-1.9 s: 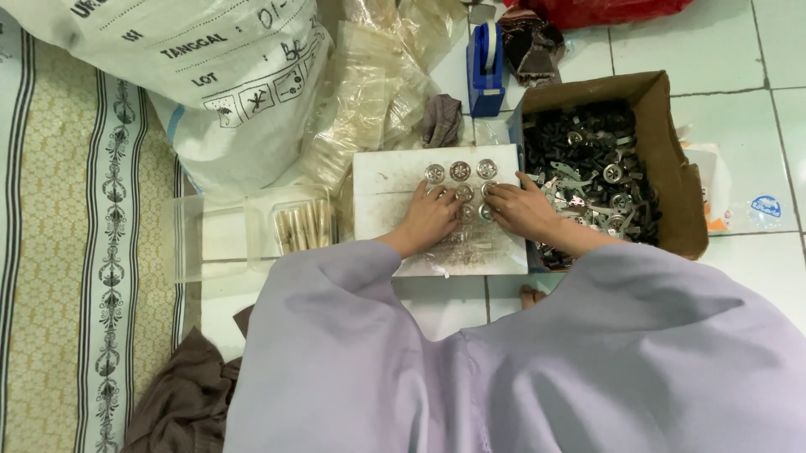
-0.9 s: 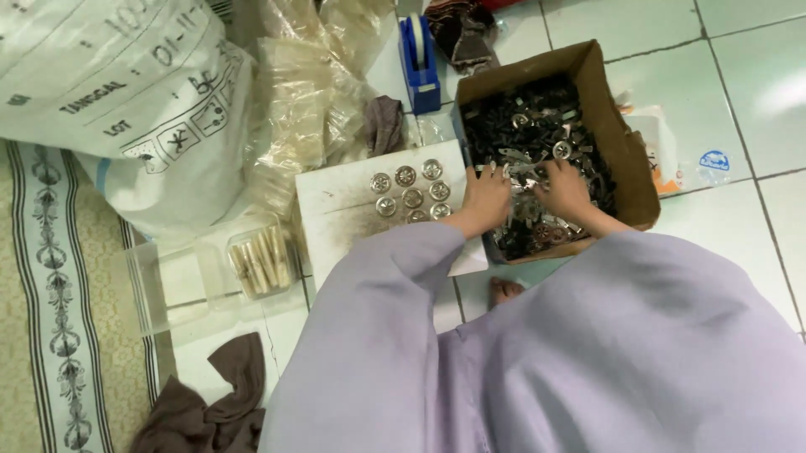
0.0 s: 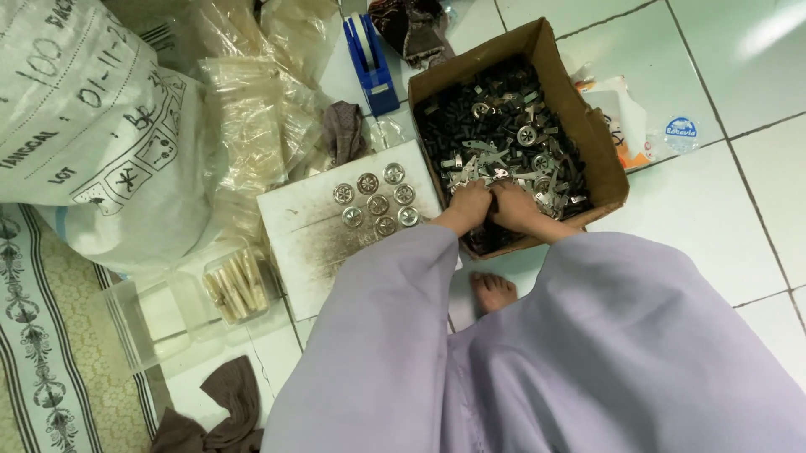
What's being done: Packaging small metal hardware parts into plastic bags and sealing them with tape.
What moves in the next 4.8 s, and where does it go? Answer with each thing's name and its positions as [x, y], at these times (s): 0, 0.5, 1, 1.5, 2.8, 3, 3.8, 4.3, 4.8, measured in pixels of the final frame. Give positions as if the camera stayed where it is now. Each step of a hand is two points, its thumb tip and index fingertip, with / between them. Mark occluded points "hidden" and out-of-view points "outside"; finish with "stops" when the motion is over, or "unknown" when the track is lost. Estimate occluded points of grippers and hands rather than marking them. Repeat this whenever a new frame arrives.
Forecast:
round metal disc: hidden hidden [498, 170] [436, 192] [345, 224] hidden hidden hidden hidden
left hand: [482, 199]/[482, 198] [482, 212]/[484, 198] [492, 172]/[490, 163] [433, 191]/[432, 185] [361, 230]/[360, 216] [369, 233]/[367, 210] [406, 225]/[401, 194] [493, 204]/[489, 196] [474, 201]/[472, 190]
right hand: [493, 212]/[494, 192] [496, 212]/[496, 207] [503, 168]/[504, 169] [444, 191]/[446, 190] [404, 234]/[381, 213] [406, 230]/[386, 211] [425, 207]/[416, 183] [509, 184]/[510, 176] [508, 207]/[506, 185]

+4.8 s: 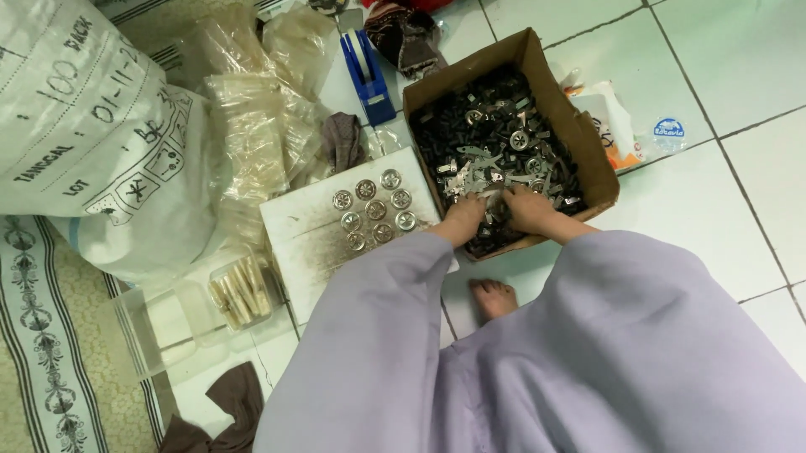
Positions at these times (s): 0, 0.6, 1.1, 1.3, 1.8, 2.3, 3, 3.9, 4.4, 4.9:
round metal disc: hidden [476, 187] [442, 177] [400, 187] [348, 234] [345, 236] hidden [358, 229] stops
left hand: [477, 214]/[474, 202] [477, 189]/[478, 174] [436, 185]/[434, 173] [391, 197]/[389, 187] [338, 244]/[333, 235] [333, 247]/[338, 233] [344, 238]/[346, 217] [276, 200]/[259, 183] [267, 191]/[252, 185] [255, 182]/[253, 183]
right hand: [511, 219]/[508, 197] [488, 191]/[485, 180] [448, 182]/[448, 178] [404, 191]/[405, 187] [357, 231]/[353, 219] [367, 230]/[358, 209] [385, 219]/[371, 191] [297, 195]/[301, 171] [276, 178]/[290, 170] [279, 184]/[275, 177]

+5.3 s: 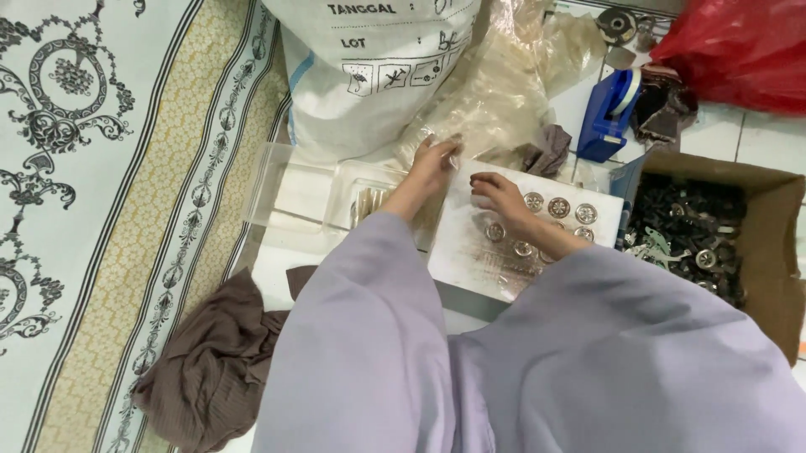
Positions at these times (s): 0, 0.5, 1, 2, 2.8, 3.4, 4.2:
clear plastic bag: [469, 141] [524, 191] [509, 200] [500, 231] [493, 231] [471, 211] [480, 219]
left hand: [458, 142]/[432, 137] [457, 211]/[460, 201] [435, 181]/[436, 181] [519, 223]/[504, 211] [501, 216]/[504, 208] [472, 199]/[470, 188] [501, 202]/[498, 195]
right hand: [471, 183]/[471, 175] [651, 138]/[589, 142] [578, 190]/[572, 182] [518, 210]/[514, 210] [504, 213]/[509, 207] [506, 237]/[502, 226] [506, 249]/[496, 233]

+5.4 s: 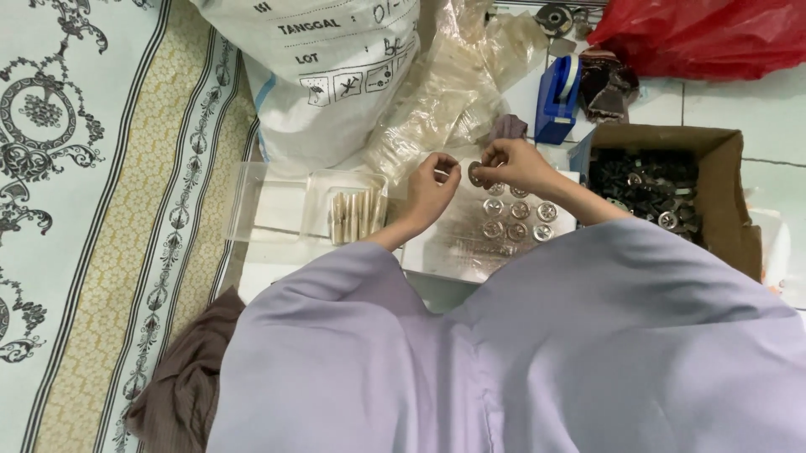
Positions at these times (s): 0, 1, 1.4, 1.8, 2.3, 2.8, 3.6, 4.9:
clear plastic bag: [451, 189] [462, 175] [466, 176] [467, 180] [437, 166] [467, 167] [469, 170] [471, 174]
round metal disc: [494, 206] [494, 206] [494, 206] [494, 206] [492, 211] [495, 203] [512, 132] hidden
round metal disc: [519, 190] [519, 190] [519, 190] [519, 190] [519, 190] [519, 190] [519, 190] [523, 174]
left hand: [457, 169]/[454, 165] [471, 161]/[468, 157] [481, 170]/[478, 167] [480, 170]/[477, 167] [430, 155]/[423, 156] [477, 167]/[474, 163] [474, 168]/[471, 166] [488, 176]/[483, 174]
right hand: [476, 178]/[485, 168] [509, 186]/[509, 160] [516, 144]/[518, 145] [496, 164]/[502, 153] [494, 218]/[492, 199] [493, 217]/[505, 211] [515, 130]/[525, 122] [529, 175]/[529, 168]

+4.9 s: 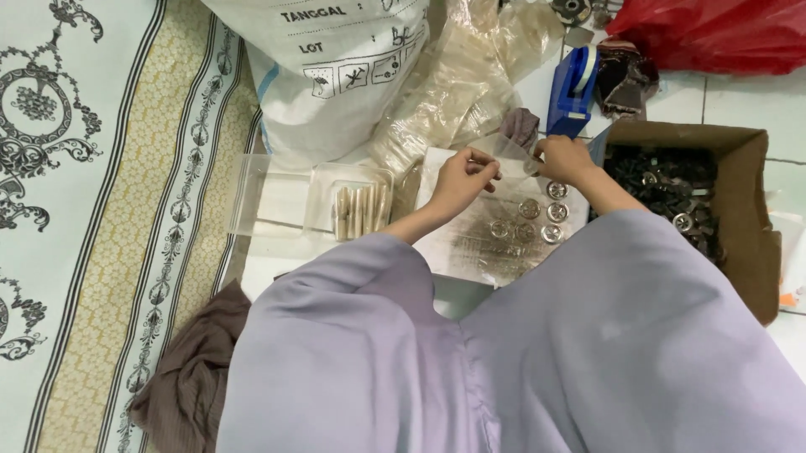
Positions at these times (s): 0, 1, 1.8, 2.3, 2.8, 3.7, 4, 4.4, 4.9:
clear plastic bag: [481, 164] [458, 148] [479, 164] [475, 157] [442, 154] [487, 177] [484, 177] [464, 182] [462, 177]
round metal disc: [529, 209] [529, 209] [528, 209] [501, 142] hidden hidden hidden hidden hidden
round metal disc: [557, 190] [557, 190] [557, 190] [557, 190] [557, 190] [546, 160] [524, 167] hidden hidden
left hand: [498, 165]/[493, 163] [445, 131]/[441, 134] [485, 159]/[482, 155] [481, 156]/[478, 153] [429, 145]/[423, 146] [511, 181]/[507, 177] [500, 175]/[496, 171] [459, 162]/[457, 158] [456, 163]/[454, 161]
right hand: [539, 166]/[538, 159] [514, 124]/[517, 112] [528, 218]/[528, 199] [495, 151]/[507, 135] [520, 138]/[526, 129] [549, 163]/[554, 160] [528, 165]/[527, 165] [516, 129]/[515, 121] [496, 237]/[494, 211]

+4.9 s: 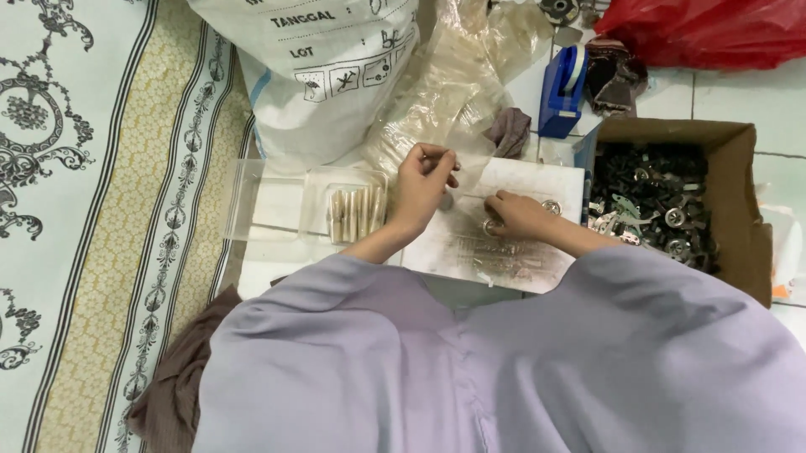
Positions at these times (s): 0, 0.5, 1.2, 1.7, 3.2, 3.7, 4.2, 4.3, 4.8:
clear plastic bag: [457, 170] [468, 171] [459, 171] [460, 152] [454, 151] [477, 166] [473, 174] [473, 175] [461, 154]
round metal disc: [550, 208] [550, 208] [550, 208] [550, 208] [550, 208] [546, 202] [514, 148] [489, 157] hidden
left hand: [451, 156]/[448, 154] [469, 164]/[464, 163] [455, 156]/[452, 155] [449, 135]/[446, 137] [440, 140]/[437, 141] [473, 159]/[470, 157] [474, 165]/[471, 164] [472, 165]/[470, 163] [452, 137]/[448, 140]
right hand: [492, 231]/[490, 205] [494, 229]/[496, 217] [501, 123]/[505, 113] [517, 244]/[509, 220] [548, 213]/[550, 188] [547, 211]/[550, 192] [512, 150]/[521, 144] [489, 166]/[499, 157] [549, 204]/[552, 192]

